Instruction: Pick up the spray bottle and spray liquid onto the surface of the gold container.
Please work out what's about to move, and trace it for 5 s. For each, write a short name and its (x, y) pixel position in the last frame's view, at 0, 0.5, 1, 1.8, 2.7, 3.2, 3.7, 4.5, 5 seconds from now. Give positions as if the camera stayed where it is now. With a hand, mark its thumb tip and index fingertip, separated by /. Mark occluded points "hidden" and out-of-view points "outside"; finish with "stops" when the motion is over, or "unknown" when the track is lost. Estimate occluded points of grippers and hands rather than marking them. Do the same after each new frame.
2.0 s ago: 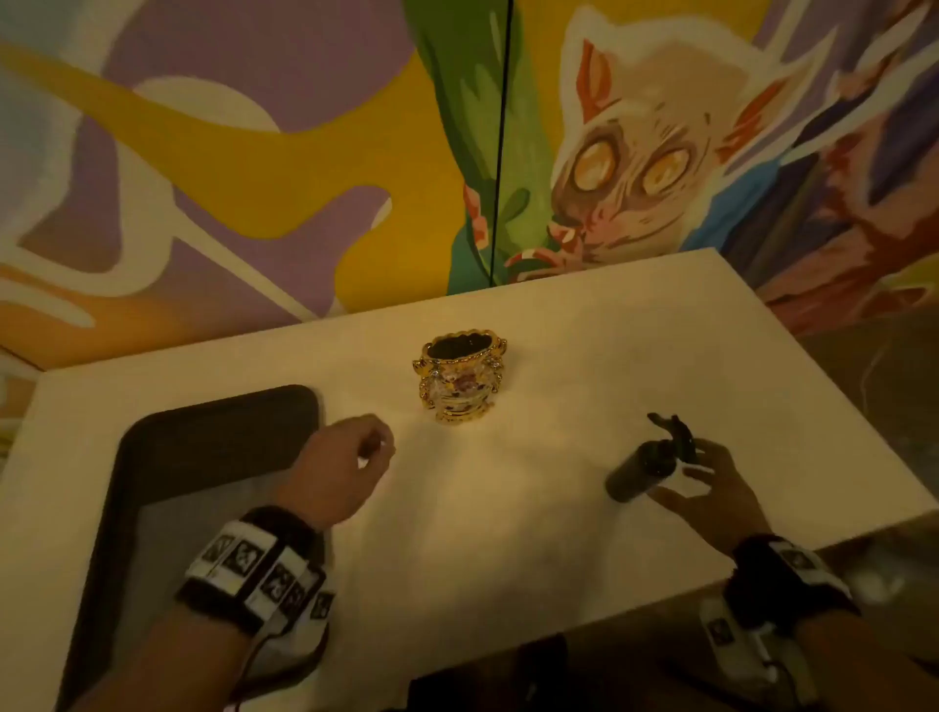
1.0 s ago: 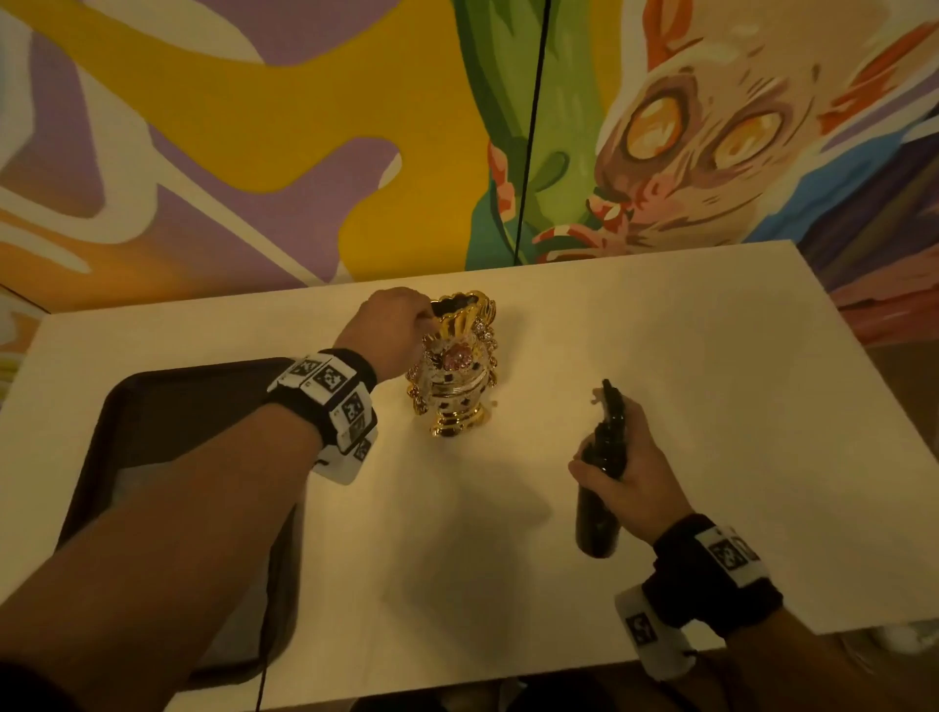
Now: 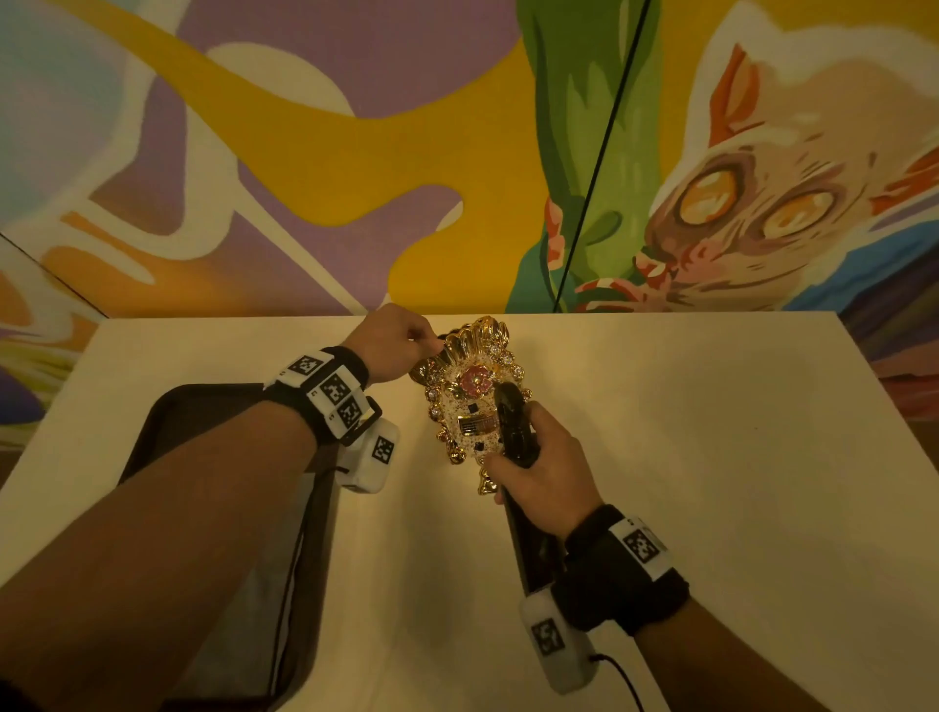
ornate gold vase: (472, 401) (474, 391) (482, 403) (493, 419) (479, 406) (467, 385) (460, 385) (479, 411) (501, 419)
black spray bottle: (527, 484) (549, 527) (569, 546) (585, 544) (570, 524) (521, 494) (579, 537) (587, 511) (668, 517)
left hand: (439, 343)/(435, 354) (431, 331)/(428, 341) (451, 358)/(454, 368) (439, 395)/(474, 386) (431, 375)/(458, 364) (416, 366)/(443, 345) (402, 362)/(425, 339) (453, 368)/(474, 365) (498, 383)/(472, 391)
right hand: (488, 456)/(495, 422) (508, 494)/(515, 456) (531, 515)/(538, 464) (550, 511)/(563, 467) (534, 489)/(541, 430) (481, 468)/(486, 417) (542, 508)/(550, 473) (547, 485)/(571, 436) (651, 488)/(662, 489)

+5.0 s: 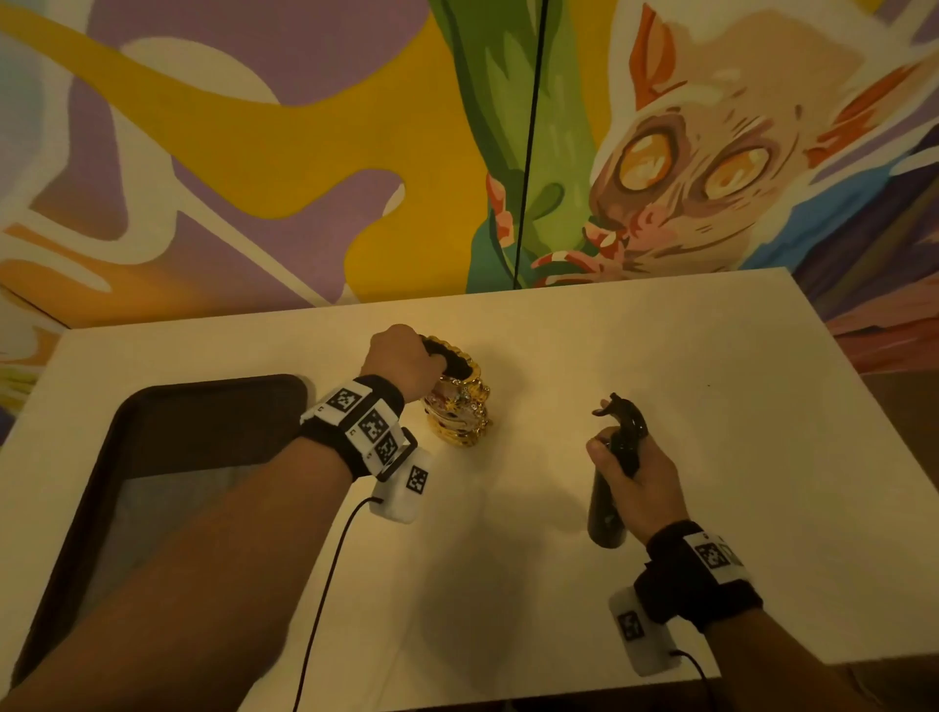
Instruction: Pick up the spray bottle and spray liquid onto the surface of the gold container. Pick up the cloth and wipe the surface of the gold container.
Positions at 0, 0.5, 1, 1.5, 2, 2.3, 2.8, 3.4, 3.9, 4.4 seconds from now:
ornate gold vase: (458, 395) (460, 399) (469, 398) (474, 391) (474, 391) (474, 391) (474, 391) (464, 389) (393, 401) (481, 385)
black spray bottle: (615, 473) (619, 477) (626, 490) stops
gray cloth: (159, 521) (159, 521) (159, 521) (159, 521) outside (14, 526) (378, 478) (495, 442) (412, 338) (265, 328)
left hand: (441, 356)/(418, 367) (446, 370)/(427, 382) (448, 360)/(437, 370) (250, 529)/(219, 500) (222, 556)/(216, 549) (272, 505)/(272, 509) (419, 380)/(438, 365) (462, 370)/(446, 382) (347, 337)/(410, 371) (295, 352)/(355, 353)
right hand: (590, 444)/(598, 443) (597, 468)/(605, 446) (596, 520)/(643, 476) (487, 620)/(503, 604) (280, 552)/(302, 545) (227, 533)/(250, 486) (440, 476)/(434, 464) (519, 453)/(520, 429) (374, 400)/(413, 346) (316, 396)/(319, 353)

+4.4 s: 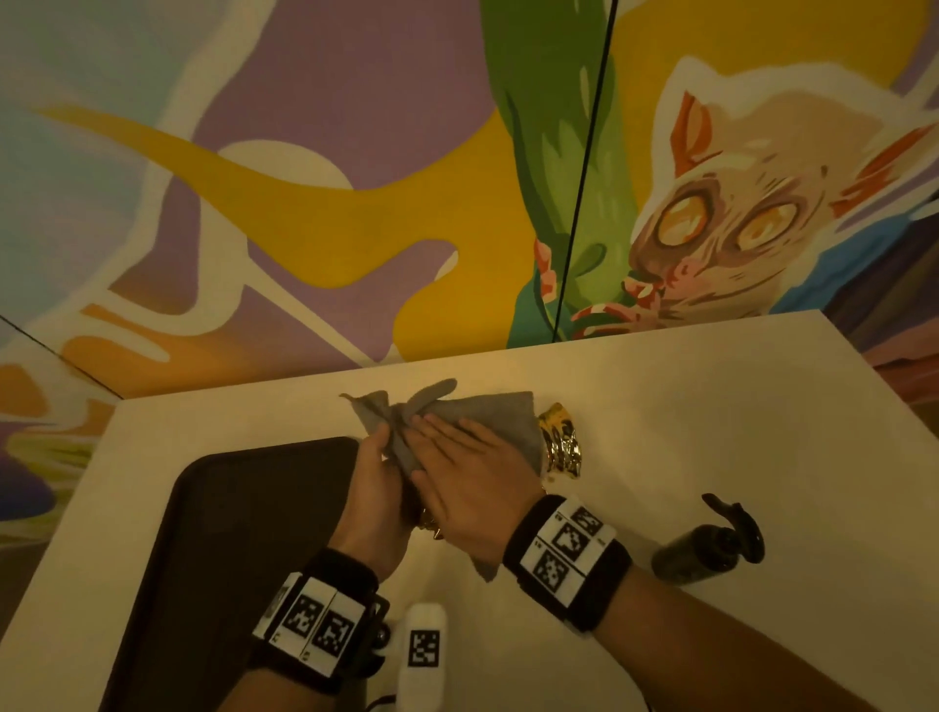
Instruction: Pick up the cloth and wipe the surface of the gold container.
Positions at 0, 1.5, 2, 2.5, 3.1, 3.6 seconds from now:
ornate gold vase: (550, 443) (468, 396) (502, 383) (470, 461) (489, 495) (467, 514)
gray cloth: (462, 426) (518, 441) (448, 431) (543, 425) (493, 421) (548, 510)
left hand: (389, 423)/(443, 420) (375, 411)/(440, 396) (390, 418)/(453, 399) (402, 432)/(445, 426) (439, 435)/(478, 473) (453, 412)/(429, 463)
right hand: (417, 468)/(409, 422) (489, 497)/(493, 470) (473, 495)/(473, 475) (573, 394)/(577, 370) (498, 404)/(485, 397) (507, 518)/(502, 508)

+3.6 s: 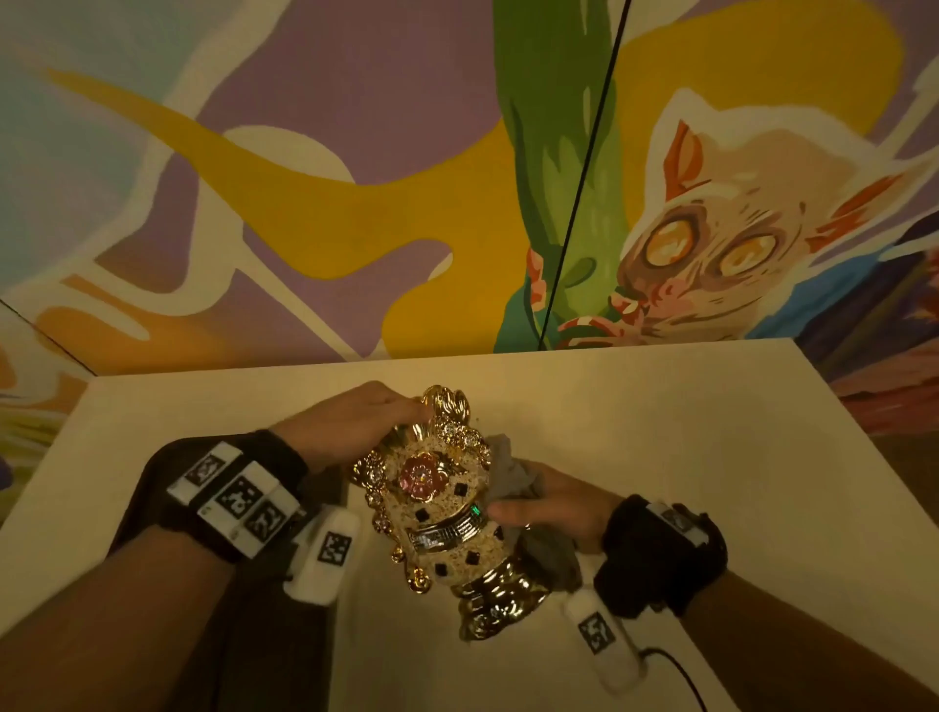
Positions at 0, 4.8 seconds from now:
ornate gold vase: (445, 511) (383, 448)
gray cloth: (525, 506) (437, 459)
left hand: (440, 406)/(414, 453) (365, 434)/(390, 418)
right hand: (485, 514)/(480, 503) (443, 473)/(424, 412)

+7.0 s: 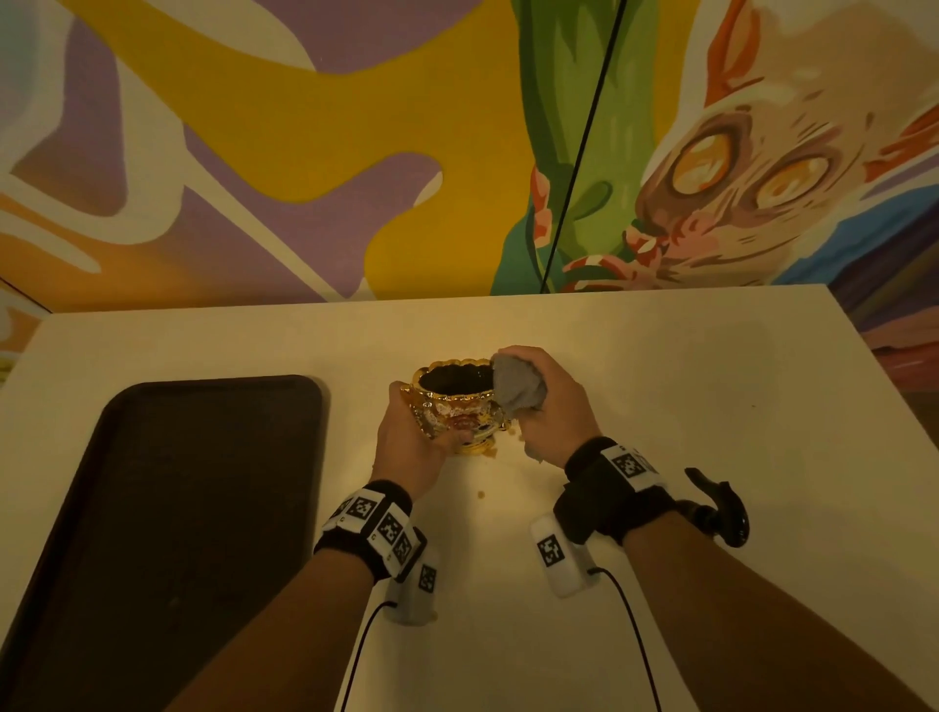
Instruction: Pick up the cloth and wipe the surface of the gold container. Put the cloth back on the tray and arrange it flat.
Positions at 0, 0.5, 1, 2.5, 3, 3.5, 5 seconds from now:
black spray bottle: (710, 514) (710, 514) (710, 514) (178, 596) (128, 442) (128, 626) (226, 390)
gray cloth: (516, 385) (553, 448) (448, 502) (179, 563) (157, 500) (142, 593) (187, 588)
left hand: (469, 434)/(429, 396) (426, 457)/(398, 430) (427, 486)/(430, 501) (108, 585)/(54, 543) outside/(0, 453) outside (186, 650)/(190, 546)
right hand: (520, 413)/(500, 359) (552, 451)/(559, 428) (522, 498)/(508, 495) (124, 563)/(176, 566) (118, 457)/(130, 462) (94, 655)/(140, 652) (174, 358)/(210, 371)

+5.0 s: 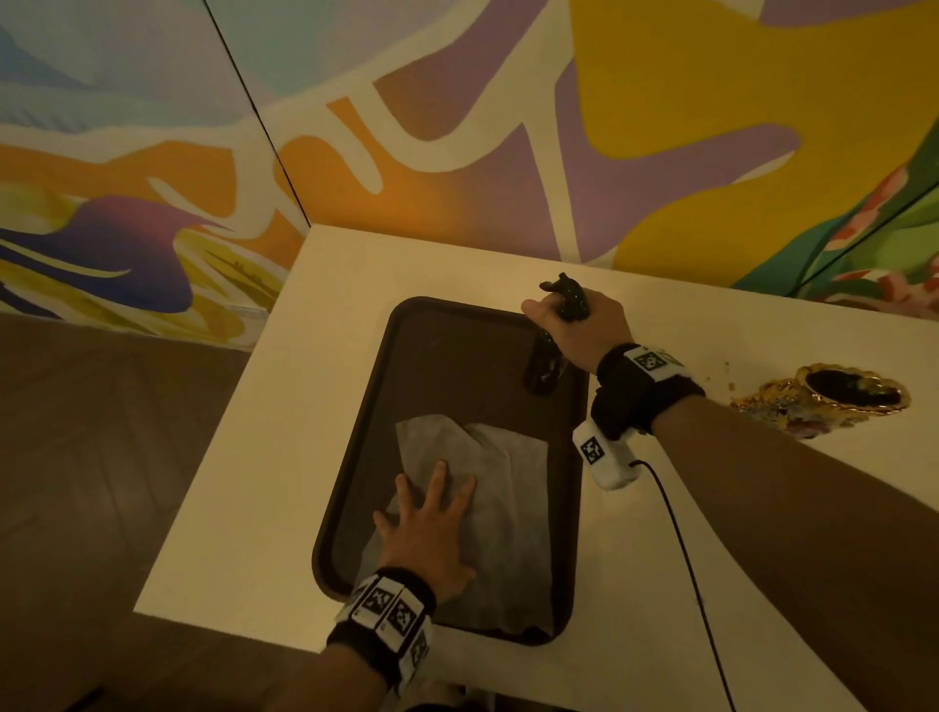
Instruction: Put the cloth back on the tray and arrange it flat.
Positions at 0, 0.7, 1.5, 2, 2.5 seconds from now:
gray cloth: (477, 514) (469, 507) (462, 494) stops
left hand: (480, 569)/(476, 475) (404, 406)/(419, 405) (404, 558)/(411, 478) (418, 478)/(425, 412) (428, 518)/(436, 468)
right hand: (528, 301)/(541, 319) (535, 439)/(533, 441) (520, 576)/(515, 529) (522, 561)/(519, 486) (562, 543)/(556, 495)

